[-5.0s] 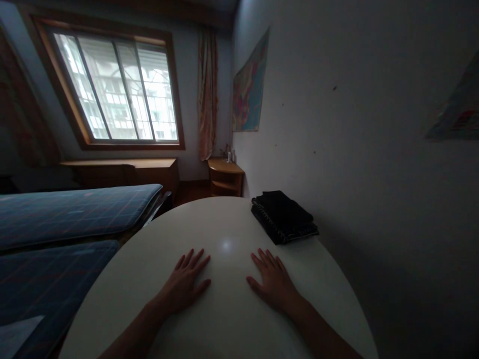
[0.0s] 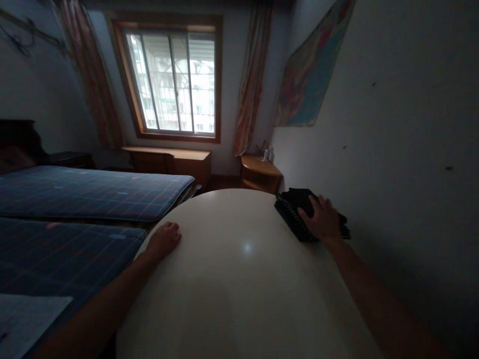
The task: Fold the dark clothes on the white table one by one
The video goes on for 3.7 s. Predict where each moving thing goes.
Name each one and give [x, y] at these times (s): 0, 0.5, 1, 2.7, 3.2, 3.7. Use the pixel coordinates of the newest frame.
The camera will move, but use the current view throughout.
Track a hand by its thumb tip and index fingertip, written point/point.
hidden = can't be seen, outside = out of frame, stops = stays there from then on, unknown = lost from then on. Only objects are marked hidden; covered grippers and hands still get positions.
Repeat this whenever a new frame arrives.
black shorts with gray bands: [308, 203] [313, 206] [261, 196] [231, 291] [200, 215] [222, 184]
left hand: [179, 232]/[179, 229] [202, 235]/[201, 227] [244, 228]/[215, 191] [218, 277]/[221, 247] [176, 175]/[188, 173] [241, 204]/[235, 199]
right hand: [301, 208]/[311, 197] [303, 205]/[304, 206] [299, 151]/[285, 157] unknown

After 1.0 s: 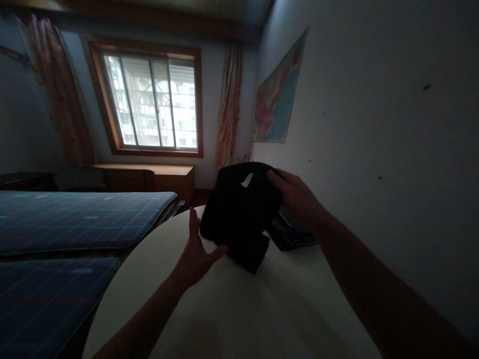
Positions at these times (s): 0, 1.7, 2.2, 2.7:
black shorts with gray bands: [239, 211] [216, 316] [180, 236] [202, 202]
left hand: [223, 245]/[194, 210] [201, 302]/[204, 267] [154, 198]/[166, 195] [219, 222]/[214, 217]

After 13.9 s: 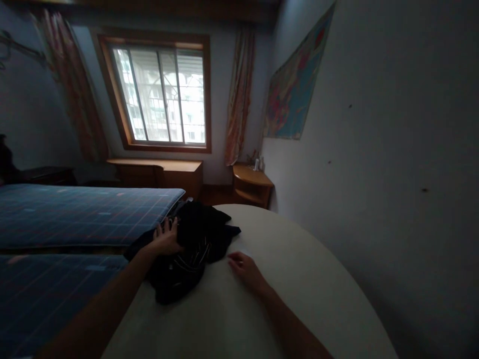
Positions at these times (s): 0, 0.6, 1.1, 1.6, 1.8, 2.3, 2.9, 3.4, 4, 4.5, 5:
black shorts with gray bands: [206, 227] [206, 227] [206, 227] [206, 227] [206, 227] [206, 227] [221, 231] [223, 232] [232, 231] [256, 219] [256, 241]
navy garment with white piping: [153, 249] [170, 253] [170, 253] [170, 253] [170, 253] [170, 253] [170, 253] [170, 253] [169, 250] [175, 245] [177, 243]
dark garment with thin white stripes: [189, 264] [189, 264] [189, 264] [189, 264] [189, 264] [189, 264] hidden hidden hidden hidden [214, 259]
left hand: [184, 245]/[179, 215] [255, 273]/[258, 258] [251, 271]/[252, 255] unknown
right hand: [228, 258]/[225, 255] [259, 268]/[263, 250] [257, 264]/[263, 249] [255, 264]/[258, 248] [255, 264]/[258, 248] [255, 264]/[258, 248] [255, 259]/[257, 242] [232, 278]/[251, 235] [254, 227]/[253, 225] [283, 215]/[289, 207] [258, 230]/[279, 212]

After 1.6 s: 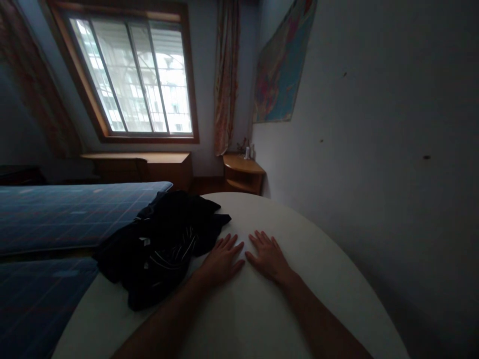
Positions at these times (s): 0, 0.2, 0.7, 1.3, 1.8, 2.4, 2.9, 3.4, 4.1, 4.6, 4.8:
black shorts with gray bands: [193, 213] [193, 213] [193, 213] [204, 220] [206, 221] [218, 220] [243, 203] [246, 228] [250, 215] [313, 201] [296, 213]
navy garment with white piping: [126, 249] [126, 249] [126, 249] [126, 249] [126, 249] [137, 247] [148, 240] [150, 238] [148, 239] [139, 241] [140, 239]
dark garment with thin white stripes: [172, 253] [172, 253] [172, 253] hidden hidden hidden hidden [196, 253] [198, 238] [187, 232] [189, 235]
right hand: [246, 254]/[249, 236] [246, 253]/[249, 236] [247, 253]/[249, 236] [246, 248]/[248, 230] [220, 271]/[240, 223] [243, 213]/[243, 212] [275, 196]/[280, 188] [248, 216]/[270, 195] [264, 219]/[267, 210] [326, 189]/[341, 180] [302, 190]/[308, 181]

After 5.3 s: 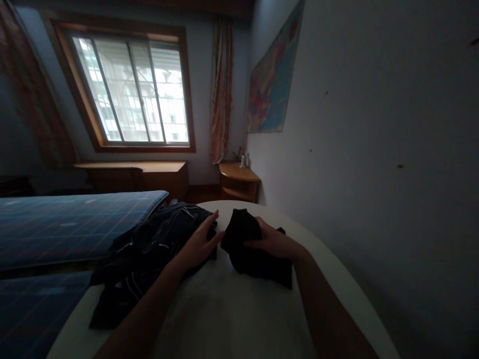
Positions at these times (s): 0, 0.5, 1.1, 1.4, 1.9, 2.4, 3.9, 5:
black shorts with gray bands: [254, 251] [250, 263] [258, 269] [257, 260] [248, 265] [245, 239] [255, 285] [255, 274]
left hand: [221, 233]/[215, 212] [228, 229]/[228, 228] [249, 255]/[250, 237] [243, 252]/[236, 223] [216, 236]/[217, 225] [199, 218]/[197, 209] [234, 278]/[240, 267] [230, 238]/[228, 236]
right hand: [246, 244]/[244, 223] [257, 235]/[254, 229] [245, 224]/[248, 213] [259, 206]/[259, 200] [258, 272]/[251, 246] [280, 208]/[278, 205] [249, 245]/[252, 235] [264, 210]/[256, 207]

